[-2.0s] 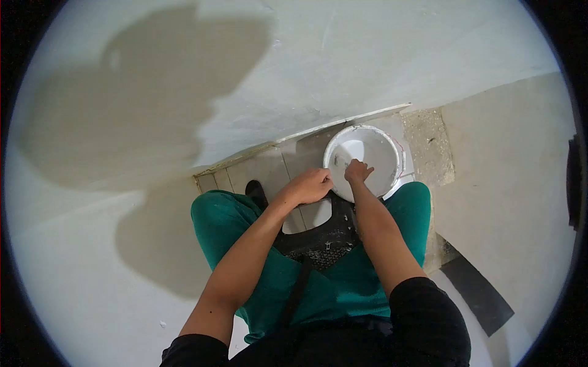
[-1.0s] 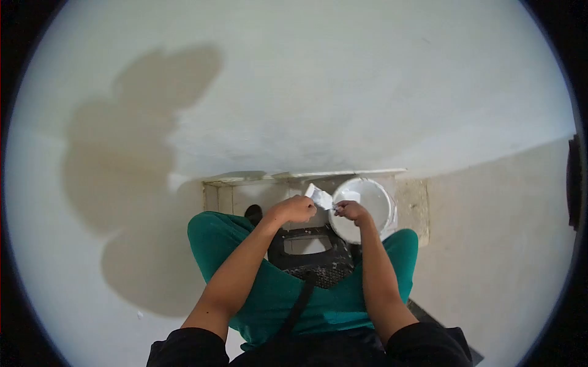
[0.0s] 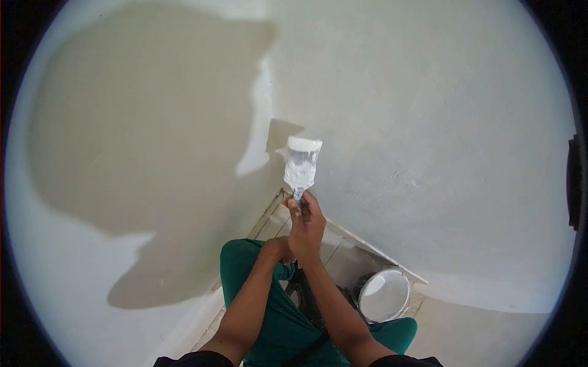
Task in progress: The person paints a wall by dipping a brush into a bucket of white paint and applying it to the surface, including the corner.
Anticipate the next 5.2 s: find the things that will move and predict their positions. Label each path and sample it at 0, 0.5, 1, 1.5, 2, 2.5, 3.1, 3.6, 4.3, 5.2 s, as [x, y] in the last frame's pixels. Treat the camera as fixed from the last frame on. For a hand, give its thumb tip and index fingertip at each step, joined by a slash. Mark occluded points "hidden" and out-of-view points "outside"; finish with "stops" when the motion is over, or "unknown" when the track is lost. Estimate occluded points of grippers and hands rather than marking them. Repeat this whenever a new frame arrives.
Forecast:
paint brush: [300, 168] [296, 161] [290, 137] [299, 179] [314, 140] [315, 181] [320, 202] [337, 180] [328, 186] [326, 210]
left hand: [296, 258]/[288, 258] [284, 253]/[284, 251] [285, 249]/[280, 255] [284, 238]/[276, 248] [292, 239]/[286, 248] [293, 240]/[285, 246] [294, 236]/[288, 245] stops
right hand: [293, 203]/[298, 193] [286, 189]/[290, 183] [280, 172]/[286, 162] [295, 203]/[296, 199] [298, 175]/[299, 168] [301, 209]/[303, 203] [310, 226]/[310, 223] [321, 204]/[321, 199] [314, 206]/[312, 205] [315, 226]/[313, 226]

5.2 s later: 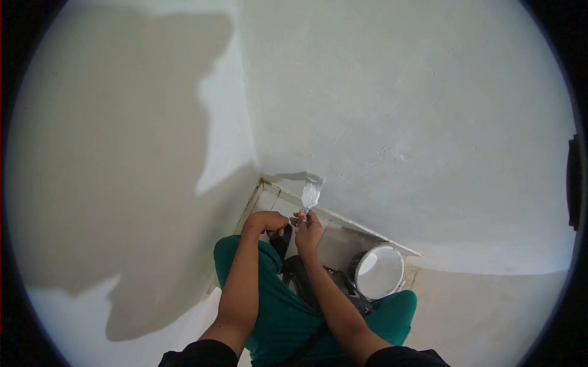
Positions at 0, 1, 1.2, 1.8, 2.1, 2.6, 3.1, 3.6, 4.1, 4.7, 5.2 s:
paint brush: [311, 195] [306, 203] [334, 186] [320, 206] [344, 190] [324, 219] [343, 203] [332, 200] [340, 241] [385, 264] [376, 269]
left hand: [285, 225]/[279, 235] [289, 222]/[284, 232] [289, 223]/[284, 233] [292, 222]/[286, 230] [292, 223]/[286, 232] [297, 224]/[292, 232] [297, 223]/[292, 232] [297, 223]/[292, 231] [320, 228]/[311, 235] [386, 257]/[376, 260] [398, 273]/[390, 273]
right hand: [302, 213]/[299, 213] [305, 224]/[301, 224] [324, 209]/[318, 206] [317, 227]/[314, 228] [335, 209]/[331, 207] [319, 229]/[314, 234] [341, 218]/[331, 221] [325, 217]/[321, 218] [347, 248]/[348, 254] [393, 271]/[394, 270] [380, 276]/[378, 275]

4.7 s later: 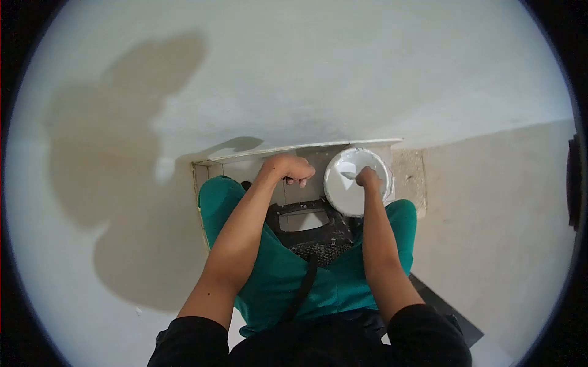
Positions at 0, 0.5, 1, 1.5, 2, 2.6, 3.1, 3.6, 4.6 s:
paint brush: [349, 173] [350, 180] [346, 175] [345, 175] [352, 177] [360, 173] [366, 179] [353, 191] [355, 178]
left hand: [309, 177]/[298, 185] [353, 183]/[341, 188] [351, 183]/[341, 188] [350, 183]/[340, 188] [346, 177]/[335, 183] [312, 170]/[305, 179] [296, 170]/[293, 177] [311, 173]/[304, 179] [309, 174]/[302, 180]
right hand: [361, 177]/[364, 175] [359, 186]/[358, 186] [355, 177]/[354, 180] [353, 179]/[351, 180] [360, 181]/[365, 181] [371, 188]/[370, 185] [375, 195]/[377, 194] [362, 204]/[365, 199] [354, 198]/[353, 195]

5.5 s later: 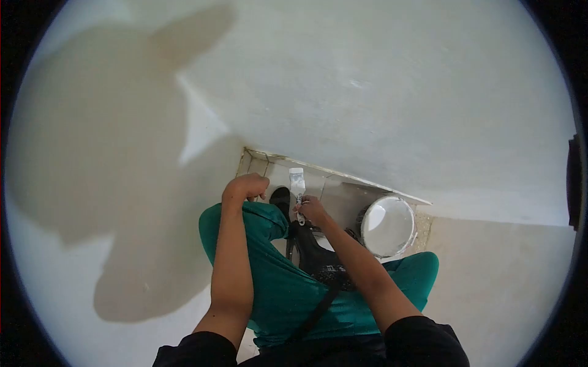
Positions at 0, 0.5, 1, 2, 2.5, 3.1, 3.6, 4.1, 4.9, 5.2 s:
paint brush: [298, 185] [283, 171] [279, 164] [289, 169] [286, 178] [272, 156] [267, 154] [270, 154] [276, 163] [264, 156]
left hand: [264, 185]/[261, 196] [266, 180]/[262, 195] [266, 180]/[261, 194] [266, 178]/[262, 193] [268, 179]/[263, 192] [265, 178]/[261, 192] [248, 185]/[249, 197] [249, 182]/[248, 196] [254, 179]/[251, 192] [256, 179]/[252, 192]
right hand: [297, 205]/[297, 202] [274, 184]/[274, 186] [272, 178]/[271, 180] [283, 180]/[281, 181] [279, 191]/[279, 191] [270, 182]/[267, 182] [270, 179]/[269, 170] [264, 176]/[268, 172] [271, 169]/[269, 172] [262, 185]/[261, 181]

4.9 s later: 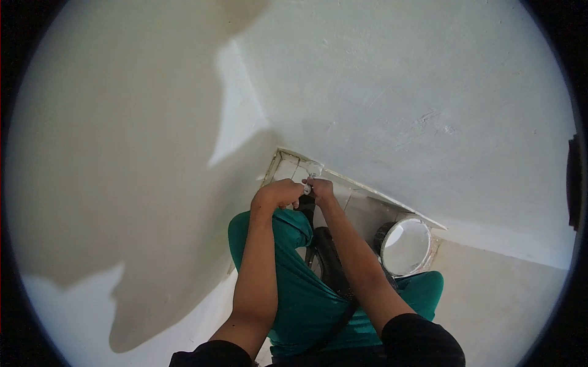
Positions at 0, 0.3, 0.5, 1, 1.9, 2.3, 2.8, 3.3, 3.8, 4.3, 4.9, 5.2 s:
paint brush: [313, 172] [305, 165] [311, 160] [315, 163] [311, 164] [320, 155] [311, 157] [296, 139] [279, 137] [283, 160] [271, 133] [279, 130]
left hand: [299, 191]/[293, 203] [300, 191]/[293, 203] [299, 191]/[293, 205] [300, 191]/[292, 204] [297, 191]/[291, 204] [292, 193]/[285, 205] [292, 195]/[287, 207] [314, 213]/[303, 221] [302, 230]/[291, 240] [292, 224]/[283, 235] [272, 232]/[264, 242] [273, 231]/[265, 241]
right hand: [307, 177]/[305, 180] [299, 195]/[299, 190] [306, 188]/[309, 180] [309, 186]/[309, 187] [303, 184]/[298, 190] [308, 198]/[302, 198] [304, 188]/[305, 189] [289, 171]/[295, 170] [281, 173]/[283, 173] [280, 176]/[276, 182] [271, 163]/[266, 170] [275, 164]/[279, 163]

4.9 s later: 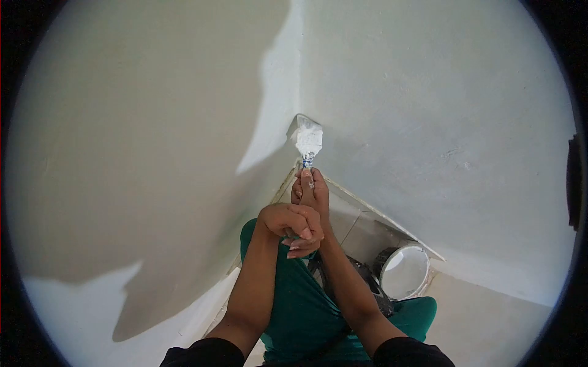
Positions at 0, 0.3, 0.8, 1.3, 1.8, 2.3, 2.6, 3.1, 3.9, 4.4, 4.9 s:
paint brush: [309, 143] [313, 142] [307, 162] [316, 159] [324, 154] [318, 178] [319, 169] [325, 170] [318, 180] [327, 173] [329, 176]
left hand: [305, 235]/[293, 244] [305, 234]/[294, 243] [315, 224]/[303, 233] [315, 227]/[303, 236] [330, 212]/[316, 228] [331, 207]/[326, 220] [334, 218]/[326, 232] [334, 223]/[324, 236] [338, 222]/[327, 236] [343, 220]/[333, 232] [353, 228]/[344, 238]
right hand: [305, 171]/[298, 177] [304, 173]/[306, 173] [298, 184]/[297, 187] [311, 179]/[304, 187] [311, 182]/[313, 183] [305, 203]/[304, 205] [315, 189]/[309, 193] [317, 194]/[319, 198] [313, 212]/[307, 218] [322, 189]/[316, 192] [323, 201]/[323, 201]

